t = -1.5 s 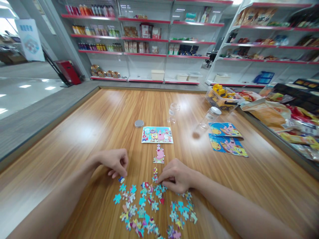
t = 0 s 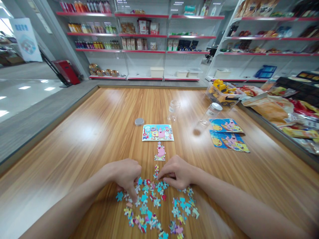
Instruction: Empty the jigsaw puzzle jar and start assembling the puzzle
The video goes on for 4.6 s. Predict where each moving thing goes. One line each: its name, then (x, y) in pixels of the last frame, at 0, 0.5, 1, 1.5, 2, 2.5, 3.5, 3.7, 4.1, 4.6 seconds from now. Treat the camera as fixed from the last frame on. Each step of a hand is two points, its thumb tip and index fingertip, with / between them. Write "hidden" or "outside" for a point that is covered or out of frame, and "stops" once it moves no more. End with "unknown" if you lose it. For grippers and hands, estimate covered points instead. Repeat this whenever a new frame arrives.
yellow puzzle piece: (128, 212) (129, 209) (134, 206) stops
left hand: (137, 203)/(127, 190) (133, 211)/(129, 192) (142, 200)/(126, 192) (140, 222)/(132, 193) (137, 222)/(132, 195) (139, 222)/(138, 207) (141, 179)/(138, 172) (140, 178)/(140, 173) (137, 175)/(140, 173) (152, 183)/(152, 180)

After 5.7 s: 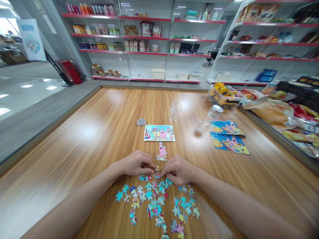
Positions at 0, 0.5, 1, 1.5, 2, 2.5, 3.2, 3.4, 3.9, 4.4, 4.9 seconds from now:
left hand: (154, 174)/(155, 171) (155, 174)/(156, 170) (151, 169)/(154, 172) (153, 171)/(154, 171) (152, 172)/(154, 174) (153, 173)/(154, 174) (150, 173)/(156, 178) (149, 172)/(155, 178) (153, 177)/(158, 178) (155, 187)/(157, 178) (155, 182)/(157, 176)
right hand: (169, 174)/(161, 179) (169, 174)/(158, 179) (167, 173)/(159, 178) (167, 174)/(159, 178) (167, 174)/(159, 178) (167, 174)/(159, 177) (168, 174)/(158, 177) (169, 172)/(160, 176) (166, 185)/(163, 182) (167, 180)/(162, 181) (165, 178)/(161, 180)

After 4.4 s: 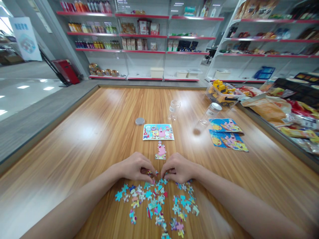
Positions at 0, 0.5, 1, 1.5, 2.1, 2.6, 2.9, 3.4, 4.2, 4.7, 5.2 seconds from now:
left hand: (155, 185)/(156, 177) (154, 181)/(156, 175) (154, 179)/(155, 177) (154, 180)/(156, 177) (154, 177)/(157, 173) stops
right hand: (166, 178)/(162, 180) (164, 177)/(160, 178) (162, 174)/(159, 175) (166, 164)/(164, 167) (173, 162)/(175, 165) (174, 166)/(175, 168) (174, 167)/(176, 169) (172, 170)/(171, 173) (173, 176)/(172, 178) stops

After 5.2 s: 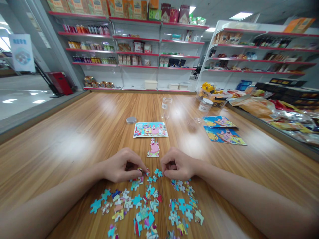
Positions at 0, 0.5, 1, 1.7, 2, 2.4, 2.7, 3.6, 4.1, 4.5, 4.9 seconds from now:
pink and yellow puzzle piece: outside outside outside outside outside outside outside outside (173, 231) (168, 223) (169, 220)
right hand: (168, 175)/(168, 178) (168, 175)/(167, 179) (167, 175)/(167, 178) (172, 199)/(172, 192) (183, 230)/(186, 213) (176, 232)/(179, 209) (172, 236)/(178, 208) (160, 176)/(171, 179) outside/(181, 235) (176, 235)/(178, 220) (175, 222)/(172, 217)

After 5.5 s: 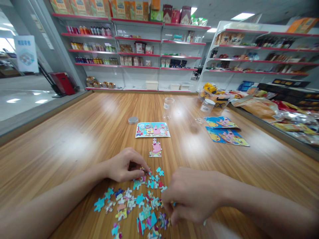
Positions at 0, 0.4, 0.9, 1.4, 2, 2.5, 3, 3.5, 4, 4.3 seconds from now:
assembled pink character puzzle section: (156, 149) (156, 149) (156, 148) (156, 149) (155, 148) (157, 151) (155, 152) (157, 154) stops
pink and yellow puzzle piece: (169, 220) (162, 155) (161, 156) (161, 161) (165, 153) (163, 153) (160, 154) hidden hidden hidden
left hand: (145, 174)/(150, 174) (147, 165)/(155, 163) (147, 166)/(155, 164) (147, 165)/(155, 164) (146, 165)/(155, 164) (147, 169)/(160, 161) (147, 168)/(159, 163) (147, 173)/(158, 168) (146, 176)/(157, 171) (146, 176)/(157, 170)
right hand: (173, 216)/(171, 210) (165, 150)/(170, 157) (164, 159)/(161, 156) (163, 163)/(163, 159) (169, 155)/(168, 152) (164, 157)/(163, 152) (162, 156)/(160, 156) (164, 160)/(159, 160) (165, 162)/(162, 165) (166, 165)/(158, 166)

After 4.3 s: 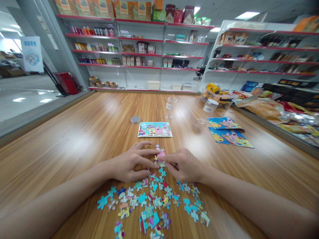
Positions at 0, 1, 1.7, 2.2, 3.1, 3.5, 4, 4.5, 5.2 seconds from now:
left hand: (148, 175)/(159, 170) (150, 163)/(158, 162) (151, 165)/(160, 159) (151, 168)/(161, 155) stops
right hand: (169, 165)/(161, 166) (167, 162)/(161, 162) (166, 162)/(170, 168) (165, 165)/(166, 169) (163, 165)/(157, 160) (163, 162)/(161, 160) (163, 163)/(161, 161) (163, 163)/(159, 159) (164, 163)/(158, 158)

